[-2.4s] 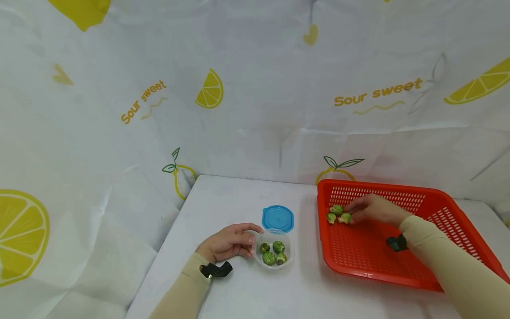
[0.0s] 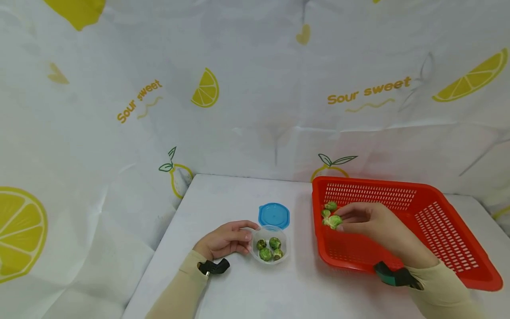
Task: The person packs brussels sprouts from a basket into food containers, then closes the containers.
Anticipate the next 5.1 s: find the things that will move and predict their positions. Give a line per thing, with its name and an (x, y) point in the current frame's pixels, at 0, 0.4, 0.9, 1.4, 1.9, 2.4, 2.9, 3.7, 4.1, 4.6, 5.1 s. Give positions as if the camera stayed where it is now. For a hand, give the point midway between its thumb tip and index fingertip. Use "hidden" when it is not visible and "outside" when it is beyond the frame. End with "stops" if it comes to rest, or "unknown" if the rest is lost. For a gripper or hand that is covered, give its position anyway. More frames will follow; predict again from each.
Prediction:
brussels sprout: (333, 222) (306, 227) (270, 233) (263, 240) stops
right hand: (342, 223) (315, 228) (278, 234) (270, 242) (267, 244) (268, 242) (312, 215) (341, 202) (340, 205) stops

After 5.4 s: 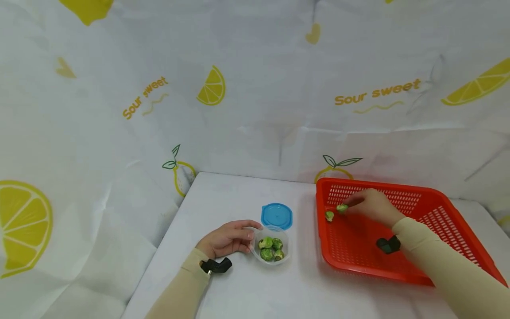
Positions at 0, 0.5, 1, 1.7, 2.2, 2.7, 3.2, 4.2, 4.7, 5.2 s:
brussels sprout: (342, 208) (353, 206) (350, 214) (294, 232) (270, 242) (269, 246) (268, 250) (269, 255) stops
right hand: (349, 210) (361, 208) (357, 217) (302, 234) (277, 245) (276, 249) (274, 253) (325, 210) (339, 206) (337, 212)

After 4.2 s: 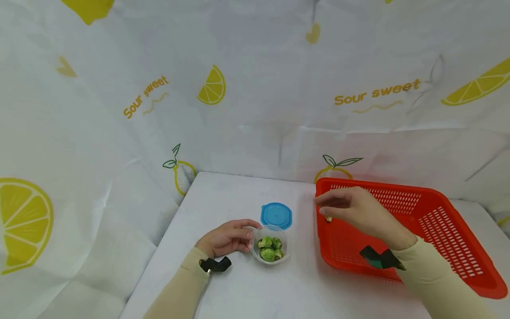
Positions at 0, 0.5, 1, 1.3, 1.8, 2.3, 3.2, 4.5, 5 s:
brussels sprout: (328, 217) (328, 217) (328, 217) (328, 215) (328, 215) (329, 215) (347, 211) (290, 227) (277, 238)
right hand: (324, 210) (339, 206) (336, 212) (333, 213) (333, 215) (334, 215) (353, 211) (295, 226) (281, 238)

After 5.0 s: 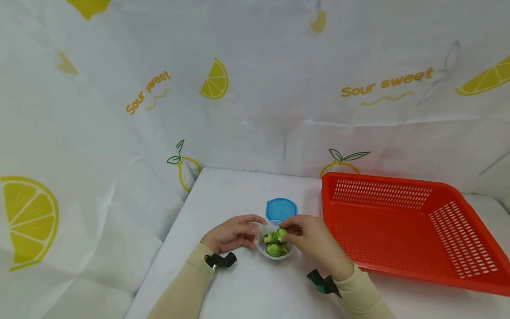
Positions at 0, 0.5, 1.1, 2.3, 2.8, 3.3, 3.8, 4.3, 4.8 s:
blue plastic lid: (281, 210) (281, 210) (281, 210) (280, 210) (279, 208) (274, 196) (272, 217) (274, 230) (275, 236)
left hand: (267, 228) (267, 229) (268, 228) (270, 206) (272, 204) (263, 194) (261, 207) (263, 218) (265, 224)
right hand: (287, 235) (288, 237) (285, 210) (304, 205) (306, 207) (300, 198) (297, 219) (294, 234) (294, 241)

